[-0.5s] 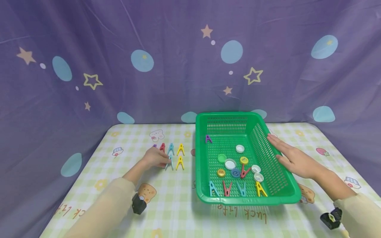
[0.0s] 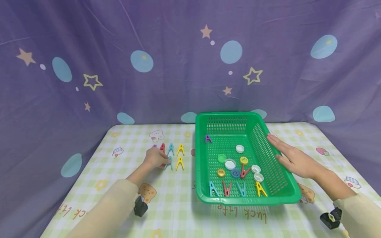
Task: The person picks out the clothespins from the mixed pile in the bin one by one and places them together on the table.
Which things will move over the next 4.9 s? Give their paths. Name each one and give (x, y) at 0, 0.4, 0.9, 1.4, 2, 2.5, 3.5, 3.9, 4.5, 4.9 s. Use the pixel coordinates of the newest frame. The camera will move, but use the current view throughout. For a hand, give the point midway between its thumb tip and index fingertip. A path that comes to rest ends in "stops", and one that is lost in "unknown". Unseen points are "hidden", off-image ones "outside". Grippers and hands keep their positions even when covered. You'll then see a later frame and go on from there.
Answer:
red clothespin: (245, 172) (245, 172) (245, 172) (245, 172) (245, 172) (245, 172) (243, 173) (243, 175) (241, 168) (239, 164)
left hand: (165, 160) (162, 159) (170, 144) (198, 130) (237, 136) (248, 162) (238, 173) (237, 175) (235, 168) (235, 164)

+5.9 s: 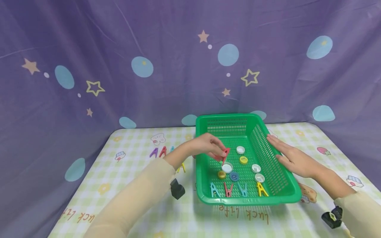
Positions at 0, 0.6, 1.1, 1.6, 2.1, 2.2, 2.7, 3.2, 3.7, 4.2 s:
red clothespin: (225, 155) (204, 153) (184, 151) (166, 156) (161, 164) stops
left hand: (222, 155) (201, 151) (179, 149) (162, 155) (157, 162) (157, 163) (157, 163) (156, 163) (153, 154) (162, 135)

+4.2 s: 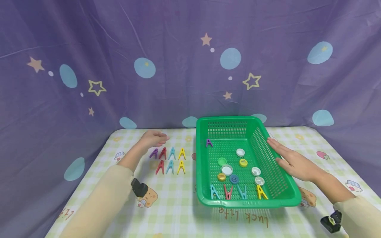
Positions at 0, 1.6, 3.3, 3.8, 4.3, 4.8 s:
purple clothespin: (209, 143) (209, 143) hidden hidden (228, 150) (232, 151)
left hand: (163, 136) (214, 131) unknown

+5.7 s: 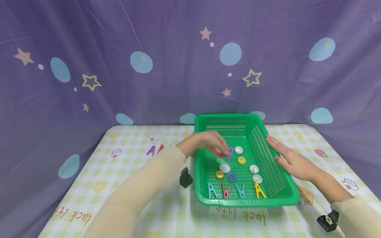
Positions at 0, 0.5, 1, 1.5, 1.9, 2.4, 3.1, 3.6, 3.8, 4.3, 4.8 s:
purple clothespin: (230, 153) (221, 151) (204, 147) (180, 149) (160, 155) (148, 160) (148, 163) stops
left hand: (224, 154) (215, 152) (197, 148) (174, 150) (153, 153) (142, 159) (142, 162) (142, 162) (141, 161) (148, 143) (172, 131)

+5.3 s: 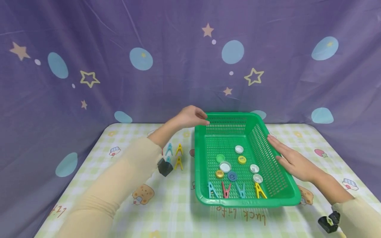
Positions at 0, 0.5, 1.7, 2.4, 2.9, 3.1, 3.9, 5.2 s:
yellow clothespin: (260, 191) (260, 191) (258, 191) (262, 178) (252, 159) (248, 154) (224, 140) (190, 146)
left hand: (204, 121) (241, 132) (252, 191) (255, 175) (248, 158) (243, 154) (219, 135) (185, 140)

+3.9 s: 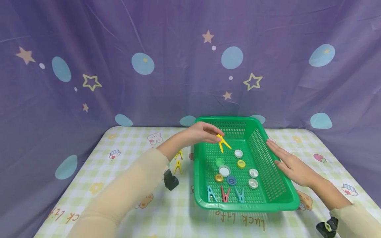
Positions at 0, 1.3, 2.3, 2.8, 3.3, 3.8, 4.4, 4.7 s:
yellow clothespin: (223, 143) (190, 149) (175, 182) (177, 187) stops
left hand: (218, 138) (185, 143) (172, 175) (176, 180) (175, 177) (174, 171) (185, 146) (192, 140)

